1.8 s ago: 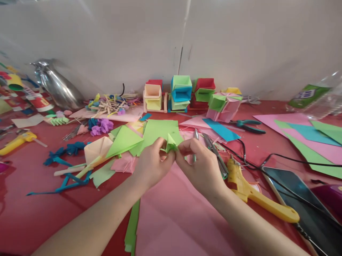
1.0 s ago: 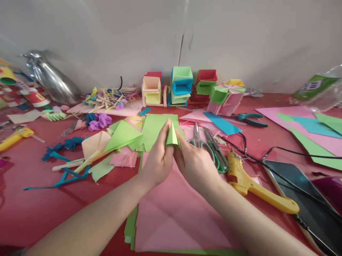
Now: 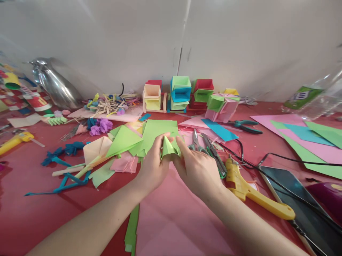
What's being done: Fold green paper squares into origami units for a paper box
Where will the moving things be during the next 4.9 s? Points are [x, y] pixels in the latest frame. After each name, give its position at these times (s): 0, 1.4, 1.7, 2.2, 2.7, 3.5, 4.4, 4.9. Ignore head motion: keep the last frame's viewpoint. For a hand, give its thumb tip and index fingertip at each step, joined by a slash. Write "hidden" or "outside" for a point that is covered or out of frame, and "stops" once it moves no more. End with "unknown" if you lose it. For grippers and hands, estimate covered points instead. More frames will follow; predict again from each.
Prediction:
small green folded origami paper: [169, 147] [172, 159] [170, 163] [168, 152] [175, 145] [177, 143] [174, 145] [175, 146]
left hand: [168, 152]/[172, 136] [171, 165]/[184, 149] [175, 165]/[178, 136] [159, 151]/[157, 135] [171, 146]/[168, 144] [174, 149]/[171, 143] [174, 153]/[174, 145] [171, 149]/[173, 148]
right hand: [179, 155]/[176, 139] [177, 170]/[172, 158] [180, 153]/[173, 152] [178, 155]/[176, 152] [182, 146]/[181, 146] [184, 145]/[179, 145] [183, 147]/[180, 150] [184, 145]/[182, 151]

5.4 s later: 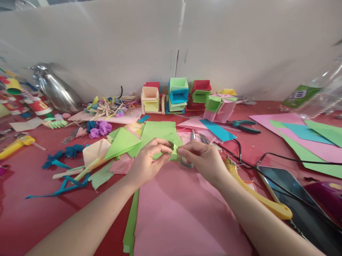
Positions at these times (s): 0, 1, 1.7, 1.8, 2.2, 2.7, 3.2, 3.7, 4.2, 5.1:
left hand: [170, 154]/[174, 155] [169, 151]/[172, 146] [168, 152]/[171, 145] [168, 152]/[171, 146] [165, 148]/[165, 145] [169, 153]/[170, 151] [164, 150]/[169, 150] [172, 153]/[172, 148] [169, 153]/[178, 146] [167, 149]/[173, 148]

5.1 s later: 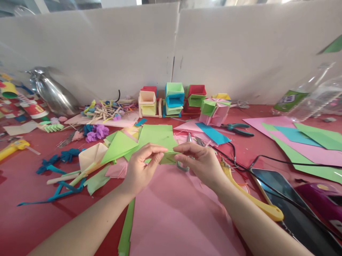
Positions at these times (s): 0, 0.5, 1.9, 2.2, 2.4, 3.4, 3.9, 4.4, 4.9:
small green folded origami paper: [169, 156] [169, 154] [171, 158] [171, 158] [173, 159] [167, 163] [168, 158] [167, 153] [165, 149]
left hand: [163, 153]/[168, 152] [164, 152]/[163, 144] [167, 155]/[169, 160] [169, 157]/[171, 161] [172, 160]/[173, 161] [170, 157]/[166, 156] [169, 157]/[165, 157] [175, 163]/[172, 159] [172, 159]/[167, 159]
right hand: [174, 155]/[174, 151] [177, 152]/[179, 154] [176, 153]/[177, 159] [177, 150]/[176, 155] [178, 150]/[180, 159] [176, 154]/[179, 157] [173, 155]/[178, 160] [175, 159]/[170, 157] [170, 162]/[165, 154]

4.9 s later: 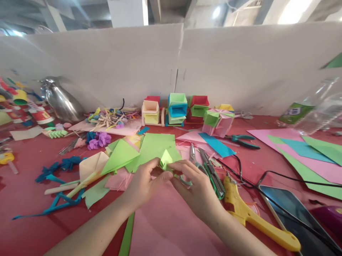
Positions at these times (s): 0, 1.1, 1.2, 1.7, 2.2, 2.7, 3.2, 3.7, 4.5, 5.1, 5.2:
small green folded origami paper: [166, 161] [166, 161] [167, 161] [168, 159] [169, 161] [170, 164] [170, 164] [165, 166] [164, 178] [170, 160] [170, 161]
left hand: [173, 173]/[168, 172] [170, 168]/[166, 173] [169, 167]/[164, 165] [170, 169]/[165, 171] [170, 169]/[165, 171] [164, 171]/[162, 178] [165, 171]/[165, 155] [161, 171]/[165, 152] [169, 178]/[168, 147] [158, 159]/[157, 163] [166, 165]/[162, 167]
right hand: [171, 175]/[166, 167] [172, 172]/[169, 164] [171, 171]/[170, 163] [173, 171]/[170, 165] [171, 174]/[171, 166] [180, 170]/[175, 152] [176, 171]/[173, 168] [173, 175]/[165, 157] [172, 172]/[164, 168] [181, 158]/[177, 156] [179, 160]/[176, 158]

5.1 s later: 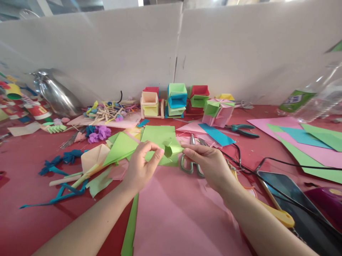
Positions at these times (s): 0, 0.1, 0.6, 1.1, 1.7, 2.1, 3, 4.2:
small green folded origami paper: [172, 150] [172, 151] [171, 150] [171, 151] [171, 149] [173, 151] [173, 157] [172, 156]
left hand: [161, 149]/[160, 153] [169, 154]/[165, 157] [168, 156]/[165, 160] [167, 157]/[165, 159] [162, 151]/[166, 151] [165, 155]/[168, 155] [167, 160]/[171, 162] [167, 156]/[169, 155]
right hand: [183, 148]/[179, 147] [181, 150]/[178, 148] [179, 156]/[175, 157] [179, 157]/[175, 160] [180, 152]/[180, 159] [180, 154]/[177, 156] [183, 159]/[179, 163] [180, 158]/[178, 156]

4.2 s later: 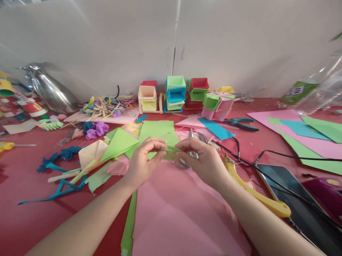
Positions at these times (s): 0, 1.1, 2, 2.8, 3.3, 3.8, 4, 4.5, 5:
small green folded origami paper: [170, 151] [170, 153] [171, 156] [167, 157] [169, 150] [171, 153] [171, 154] [167, 153] [166, 158]
left hand: [165, 151]/[167, 149] [167, 150]/[164, 144] [172, 155]/[173, 153] [170, 151]/[169, 158] [169, 147]/[172, 144] [174, 153]/[170, 147] [167, 147]/[166, 156] [168, 148]/[167, 155] [172, 152]/[173, 154]
right hand: [178, 152]/[177, 151] [178, 149]/[177, 151] [177, 148]/[177, 153] [174, 155]/[171, 156] [178, 148]/[176, 148] [178, 147]/[177, 148] [177, 147]/[177, 146] [173, 155]/[174, 149] [175, 151]/[166, 149]

